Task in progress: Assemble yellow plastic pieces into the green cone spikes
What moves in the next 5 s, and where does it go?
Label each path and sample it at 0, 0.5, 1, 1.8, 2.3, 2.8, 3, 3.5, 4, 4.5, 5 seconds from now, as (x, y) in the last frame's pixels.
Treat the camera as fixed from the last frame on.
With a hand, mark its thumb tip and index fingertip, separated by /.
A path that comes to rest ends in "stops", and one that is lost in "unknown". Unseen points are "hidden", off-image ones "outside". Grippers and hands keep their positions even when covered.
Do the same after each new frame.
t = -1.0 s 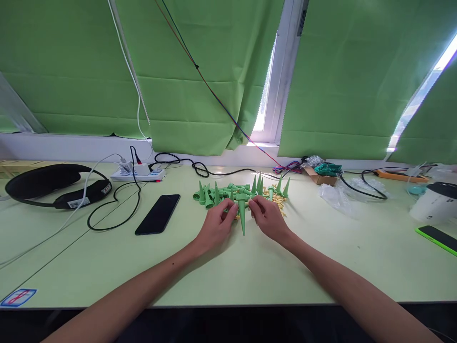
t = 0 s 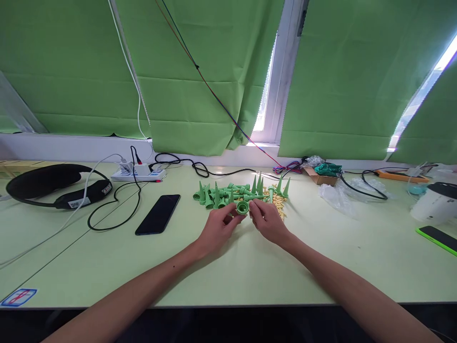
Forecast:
green plastic cone spike: (242, 208) (242, 209) (244, 217) (243, 213) (243, 205) (245, 218) (246, 220) (242, 214) (242, 215) (242, 217) (242, 211)
left hand: (244, 215)/(239, 221) (236, 205)/(238, 217) (239, 209)/(235, 228) (246, 220)/(245, 222) (243, 212)/(236, 216) (239, 208)/(240, 232) (248, 219)/(240, 232) (247, 219)/(246, 215) (241, 205)/(245, 231) (247, 218)/(242, 227) (246, 217)/(240, 222)

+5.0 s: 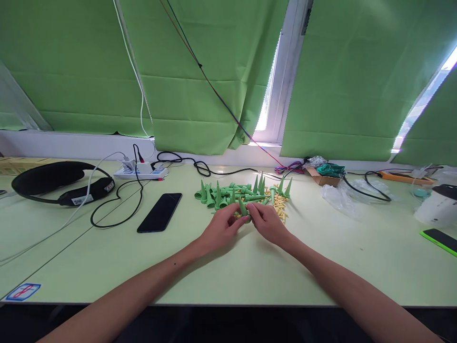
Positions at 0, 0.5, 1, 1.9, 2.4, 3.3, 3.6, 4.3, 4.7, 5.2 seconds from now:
green plastic cone spike: (243, 211) (244, 207) (250, 219) (241, 213) (246, 203) (243, 211) (244, 214) (245, 212) (243, 209) (243, 214)
left hand: (248, 216)/(241, 222) (241, 203)/(245, 227) (247, 209)/(245, 228) (245, 217)/(246, 211) (243, 205)/(242, 216) (247, 214)/(238, 223) (247, 216)/(238, 224) (245, 216)/(246, 222) (244, 213)/(243, 216) (246, 214)/(240, 221)

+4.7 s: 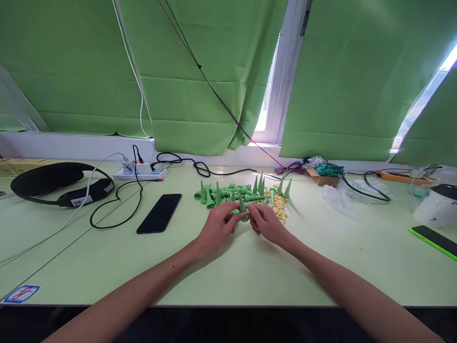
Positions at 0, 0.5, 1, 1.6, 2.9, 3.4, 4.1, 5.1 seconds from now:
green plastic cone spike: (243, 210) (243, 214) (242, 215) (244, 212) (241, 214) stops
right hand: (247, 205)/(256, 222) (247, 209)/(257, 221) (248, 211)/(258, 222) (247, 207)/(256, 223) (237, 224)/(253, 228) (238, 227)/(250, 230) (238, 231)/(248, 231) (237, 229)/(256, 233)

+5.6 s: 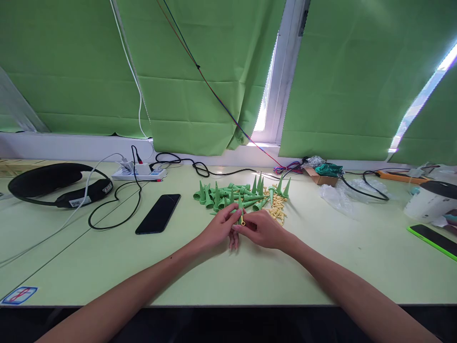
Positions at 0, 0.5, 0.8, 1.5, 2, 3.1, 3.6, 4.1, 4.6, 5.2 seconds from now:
green plastic cone spike: (241, 213) (241, 215) (241, 218) (243, 220) (240, 221) (238, 223) (238, 223) (240, 225) stops
left hand: (245, 210)/(242, 218) (243, 210)/(243, 220) (244, 208)/(242, 217) (249, 220)/(244, 222) (246, 215)/(243, 219) (238, 209)/(235, 210) (239, 211)/(237, 214) (243, 214)/(241, 220) (245, 218)/(246, 220) (243, 216)/(246, 220)
right hand: (235, 228)/(255, 232) (236, 229)/(255, 232) (245, 212)/(255, 229) (265, 196)/(259, 195) (274, 205)/(264, 202) (267, 210)/(260, 204) (265, 205)/(258, 203) (252, 205)/(247, 208) (246, 209)/(247, 218) (247, 208)/(249, 219)

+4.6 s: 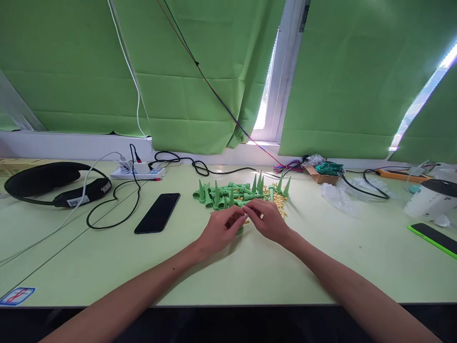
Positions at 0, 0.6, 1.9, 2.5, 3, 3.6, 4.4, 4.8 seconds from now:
green plastic cone spike: (239, 226) (239, 226) (241, 220) (233, 207) (230, 206) (231, 208) stops
left hand: (245, 217)/(246, 219) (243, 215)/(245, 219) (244, 225)/(238, 229) (242, 213)/(239, 214) (240, 210)/(236, 212) (242, 212)/(239, 211) stops
right hand: (246, 208)/(247, 217) (246, 208)/(249, 218) (249, 204)/(247, 208) (250, 203)/(246, 206) (250, 202)/(246, 206) (245, 208)/(244, 210) stops

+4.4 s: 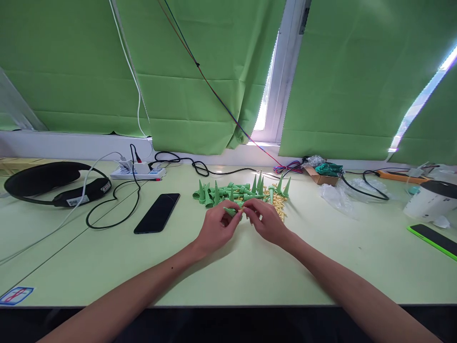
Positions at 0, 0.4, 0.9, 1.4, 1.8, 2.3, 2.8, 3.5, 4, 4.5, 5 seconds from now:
right hand: (246, 209)/(244, 213) (246, 209)/(243, 211) (246, 209)/(245, 213) (245, 208)/(248, 217) (245, 210)/(245, 214) (246, 209)/(247, 216) (246, 209)/(251, 218) (244, 207)/(258, 225) (246, 209)/(246, 214) (244, 207)/(256, 222) (245, 210)/(248, 217)

